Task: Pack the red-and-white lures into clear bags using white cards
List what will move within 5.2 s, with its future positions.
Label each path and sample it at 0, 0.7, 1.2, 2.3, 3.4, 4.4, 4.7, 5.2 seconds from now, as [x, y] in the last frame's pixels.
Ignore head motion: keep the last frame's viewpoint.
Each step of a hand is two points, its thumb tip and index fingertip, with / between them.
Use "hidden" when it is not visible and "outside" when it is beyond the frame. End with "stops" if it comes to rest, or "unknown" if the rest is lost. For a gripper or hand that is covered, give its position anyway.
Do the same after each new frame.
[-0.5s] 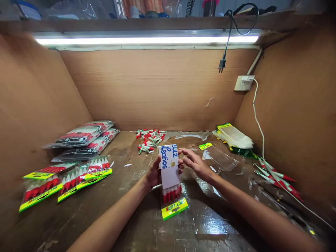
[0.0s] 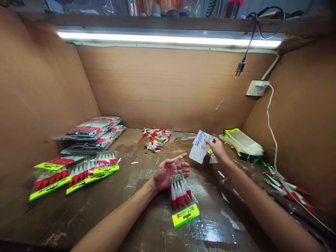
white card sleeve with blue writing: [201, 147] [208, 153] stops
clear bag of lures with yellow header: [182, 197] [186, 179] [183, 177] [188, 190] [187, 202] [187, 189] [190, 192] [188, 197]
left hand: [174, 160]/[186, 156] [189, 173]/[188, 169] [187, 170]/[186, 167] [185, 166]/[186, 166] [183, 173]/[184, 178] [183, 163]/[184, 160] [187, 165]/[187, 162] [186, 170]/[186, 173]
right hand: [205, 137]/[207, 135] [190, 172]/[192, 172] [192, 166]/[190, 169] [192, 167]/[194, 173] [182, 170]/[183, 172] [289, 148]/[276, 145] [214, 161]/[209, 156] [190, 171]/[191, 175]

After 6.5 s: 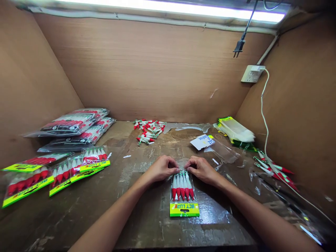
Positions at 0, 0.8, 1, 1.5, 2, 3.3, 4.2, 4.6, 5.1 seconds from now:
white card sleeve with blue writing: [202, 142] [202, 142] [202, 142] [202, 142] [202, 142] [200, 142] [161, 167] stops
clear bag of lures with yellow header: [183, 192] [181, 195] [181, 195] [181, 194] [180, 194] [112, 160] [97, 161] stops
left hand: [180, 171]/[180, 170] [179, 181]/[182, 173] [179, 182]/[182, 175] [179, 198]/[179, 182] [177, 170]/[175, 170] [111, 139]/[107, 140] [154, 178]/[155, 156] [155, 179]/[156, 157] [156, 178]/[159, 156]
right hand: [189, 168]/[186, 169] [188, 175]/[183, 175] [188, 177]/[186, 180] [195, 190]/[188, 186] [189, 173]/[190, 173] [204, 152]/[200, 144] [149, 141]/[147, 140] [146, 139]/[145, 138] [175, 144]/[170, 144]

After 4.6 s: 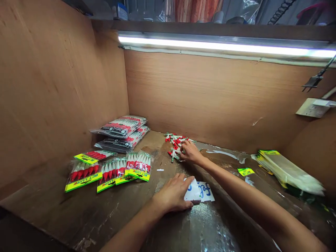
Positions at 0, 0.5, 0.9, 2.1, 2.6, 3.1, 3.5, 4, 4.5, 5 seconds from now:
white card sleeve with blue writing: [198, 192] [204, 192] [205, 191] [199, 193] [199, 193] [200, 190] [195, 189] [201, 192] [198, 193] [203, 192]
red-and-white lure: hidden [215, 162] [215, 188] [203, 198] [203, 198] [203, 198] hidden hidden hidden hidden
red-and-white lure: hidden hidden hidden [174, 154] [200, 157] [205, 189] hidden hidden hidden hidden
red-and-white lure: hidden hidden hidden hidden hidden hidden hidden hidden [195, 152] [214, 167]
left hand: [197, 206]/[196, 178] [200, 206]/[200, 178] [201, 205]/[199, 175] [197, 211]/[197, 177] [196, 208]/[197, 177] [198, 206]/[196, 174] [196, 208]/[195, 173] [200, 211]/[196, 175] [197, 214]/[196, 175] [195, 211]/[197, 175]
right hand: [182, 154]/[181, 152] [223, 170]/[215, 168] [224, 193]/[221, 192] [176, 151]/[174, 152] [205, 161]/[197, 161] [210, 190]/[206, 190] [207, 191]/[202, 192] [164, 150]/[164, 147] [200, 148]/[200, 150] [222, 169]/[220, 170]

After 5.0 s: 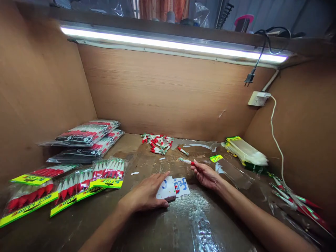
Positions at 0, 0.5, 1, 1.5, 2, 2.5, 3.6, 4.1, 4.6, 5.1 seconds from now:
red-and-white lure: [187, 162] [186, 170] [177, 182] hidden hidden hidden hidden hidden hidden hidden
red-and-white lure: [183, 150] [183, 150] [183, 150] [183, 150] [183, 154] [184, 157] [173, 181] hidden hidden hidden
red-and-white lure: hidden hidden hidden hidden hidden hidden hidden hidden [161, 138] [183, 169]
left hand: [167, 208]/[170, 173] [168, 206]/[170, 173] [164, 207]/[168, 176] [163, 207]/[167, 175] [162, 210]/[164, 169] [160, 210]/[166, 171] [161, 211]/[167, 177] [166, 204]/[165, 169] [166, 204]/[162, 169] [165, 201]/[164, 168]
right hand: [194, 161]/[192, 163] [193, 166]/[193, 170] [179, 184]/[178, 185] [177, 184]/[175, 184] [178, 143]/[178, 139] [194, 161]/[192, 156] [174, 183]/[173, 183] [172, 139]/[172, 140] [164, 137]/[166, 138] [185, 170]/[192, 172]

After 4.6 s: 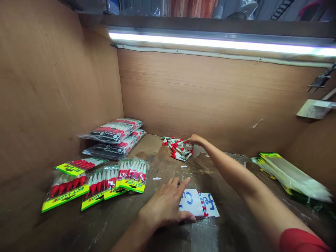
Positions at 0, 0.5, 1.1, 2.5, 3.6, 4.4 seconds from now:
white card sleeve with blue writing: [196, 204] [197, 203] [199, 204] [205, 194] [210, 204] [218, 210]
empty clear bag with yellow header: [271, 196] [271, 196] [271, 196] [271, 196] [271, 196] [265, 191]
red-and-white lure: [183, 142] [209, 181] [221, 175] [217, 182] [211, 192] hidden
left hand: [196, 224]/[189, 179] [194, 220]/[191, 178] [188, 225]/[193, 182] [191, 203]/[199, 172] [200, 219]/[207, 196] [209, 224]/[214, 198]
right hand: [186, 141]/[188, 142] [212, 184]/[220, 187] [233, 175]/[225, 168] [227, 183]/[222, 179] [214, 195]/[214, 194] [256, 190]/[256, 191]

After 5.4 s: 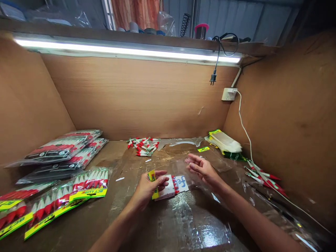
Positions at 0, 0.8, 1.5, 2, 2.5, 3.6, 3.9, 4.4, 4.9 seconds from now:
white card sleeve with blue writing: [171, 186] [171, 186] [167, 188] [181, 187] [179, 182] [190, 185] [185, 186] [182, 186] [180, 190]
empty clear bag with yellow header: [171, 178] [165, 183] [139, 195] [140, 194] [142, 188] [158, 180] [156, 178] [155, 179] [157, 178]
left hand: [167, 177]/[166, 173] [161, 177]/[159, 182] [151, 178]/[149, 184] [145, 181]/[147, 180] [159, 189]/[157, 189] [173, 197]/[178, 189] [172, 195]/[178, 186] [169, 186]/[175, 180] [174, 196]/[182, 189]
right hand: [190, 166]/[188, 157] [184, 176]/[180, 180] [175, 181]/[170, 177] [193, 193]/[172, 191] [185, 201]/[183, 187] [204, 193]/[192, 180] [194, 197]/[185, 179] [190, 198]/[183, 170] [187, 203]/[177, 180]

